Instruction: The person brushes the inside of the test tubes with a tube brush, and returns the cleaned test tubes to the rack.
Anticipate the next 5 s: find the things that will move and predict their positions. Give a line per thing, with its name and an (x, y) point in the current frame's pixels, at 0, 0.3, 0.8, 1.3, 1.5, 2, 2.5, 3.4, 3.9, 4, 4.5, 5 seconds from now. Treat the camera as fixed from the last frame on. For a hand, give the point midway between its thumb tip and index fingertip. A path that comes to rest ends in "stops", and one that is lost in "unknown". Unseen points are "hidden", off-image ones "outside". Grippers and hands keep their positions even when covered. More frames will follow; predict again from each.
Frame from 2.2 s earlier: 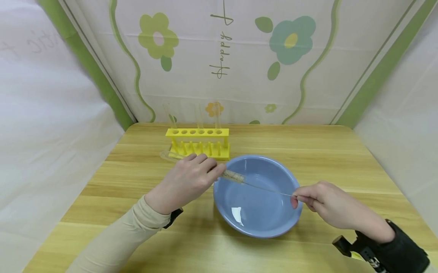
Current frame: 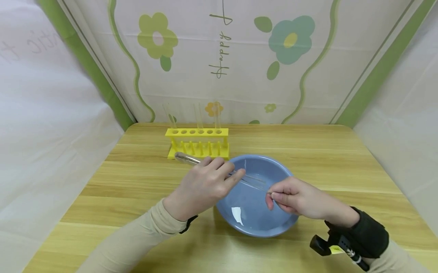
wire-handled test tube brush: (224, 174) (223, 173) (224, 175) (226, 176) (228, 176) (242, 177) (248, 179) (256, 179) (259, 182) (261, 183) (266, 187) (292, 190)
clear glass test tube: (221, 171) (219, 172) (219, 174) (221, 174) (221, 175) (215, 172) (211, 171) (207, 171) (207, 174) (207, 175) (204, 177) (190, 170)
left hand: (236, 170) (234, 171) (232, 173) (234, 179) (233, 180) (225, 176) (223, 178) (221, 178) (218, 182) (217, 183) (216, 184) (201, 176)
right hand: (273, 204) (269, 201) (272, 195) (280, 192) (282, 191) (298, 188) (305, 187) (314, 184) (311, 187) (310, 189) (316, 192) (349, 194)

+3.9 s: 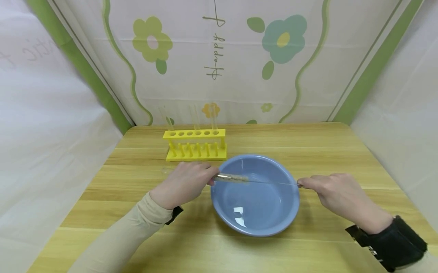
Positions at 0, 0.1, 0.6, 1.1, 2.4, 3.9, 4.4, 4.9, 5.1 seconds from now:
wire-handled test tube brush: (256, 181) (257, 183) (262, 186) (289, 188) (280, 185) (273, 189) (271, 190) (267, 189) (265, 189)
clear glass test tube: (204, 175) (204, 176) (201, 177) (187, 171) (170, 115) (172, 116) (175, 126) stops
left hand: (215, 182) (214, 183) (213, 184) (199, 177) (179, 115) (174, 113) (177, 118) (177, 120) (177, 121)
right hand: (307, 184) (306, 187) (312, 190) (345, 191) (335, 197) (324, 196) (320, 196) (313, 194) (311, 194)

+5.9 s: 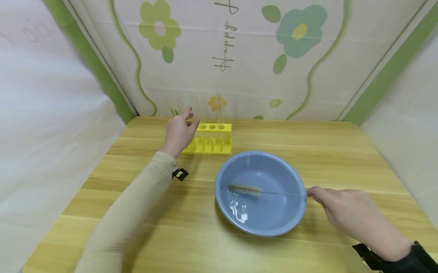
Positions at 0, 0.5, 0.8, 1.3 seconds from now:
wire-handled test tube brush: (268, 193) (271, 195) (273, 185) (284, 175)
clear glass test tube: (203, 121) (203, 120) (201, 112) (199, 96)
left hand: (196, 113) (204, 113) (203, 106) (202, 91)
right hand: (312, 199) (319, 205) (323, 205) (338, 205)

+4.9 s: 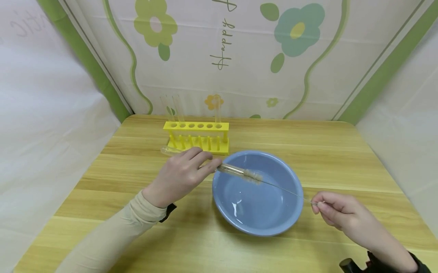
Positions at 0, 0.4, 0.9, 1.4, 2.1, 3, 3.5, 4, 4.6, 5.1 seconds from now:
wire-handled test tube brush: (266, 182) (261, 181) (259, 181) (255, 181) (245, 179) (229, 175) (228, 174) stops
clear glass test tube: (205, 162) (205, 163) (208, 164) (209, 166) (216, 170) (225, 171) (226, 171) (223, 165) stops
left hand: (215, 163) (218, 165) (219, 163) (222, 164) (229, 169) (237, 171) (240, 170) (237, 166) (232, 166) (231, 167)
right hand: (320, 212) (316, 212) (312, 211) (308, 211) (300, 210) (280, 204) (276, 202) (276, 204) (271, 204) (275, 196)

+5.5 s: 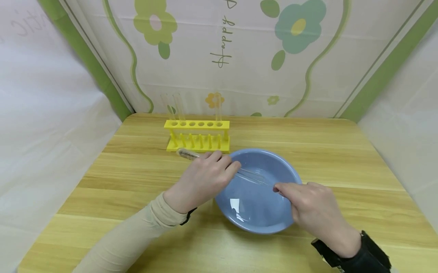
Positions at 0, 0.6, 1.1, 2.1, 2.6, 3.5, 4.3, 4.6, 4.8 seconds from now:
wire-handled test tube brush: (228, 170) (231, 171) (234, 172) (246, 177) (252, 179) (258, 180) (265, 183) stops
clear glass test tube: (222, 167) (221, 168) (222, 168) (221, 168) (217, 168) (212, 167) stops
left hand: (231, 165) (232, 168) (232, 170) (233, 175) (230, 174) (226, 172) (223, 173) stops
right hand: (280, 193) (286, 190) (293, 188) (311, 187) (317, 187) (324, 187) (331, 190) (333, 191) (335, 193)

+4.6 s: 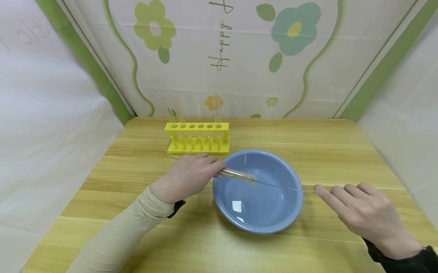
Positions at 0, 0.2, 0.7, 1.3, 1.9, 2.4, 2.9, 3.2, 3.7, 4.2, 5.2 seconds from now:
wire-handled test tube brush: (265, 183) (265, 183) (259, 187) (258, 186) (256, 181) (253, 179) (251, 179) (251, 180) (245, 176) (235, 175) (227, 171)
clear glass test tube: (211, 168) (211, 168) (209, 169) (208, 167) (210, 162) (210, 160) (212, 159) (214, 160) (212, 161) (221, 165) (224, 168)
left hand: (222, 173) (221, 174) (218, 173) (218, 172) (219, 162) (221, 160) (225, 159) (227, 161) (226, 160) (236, 166) (239, 168)
right hand: (330, 189) (332, 191) (325, 201) (318, 199) (312, 198) (305, 205) (300, 205) (301, 207) (294, 205) (283, 203) (269, 202)

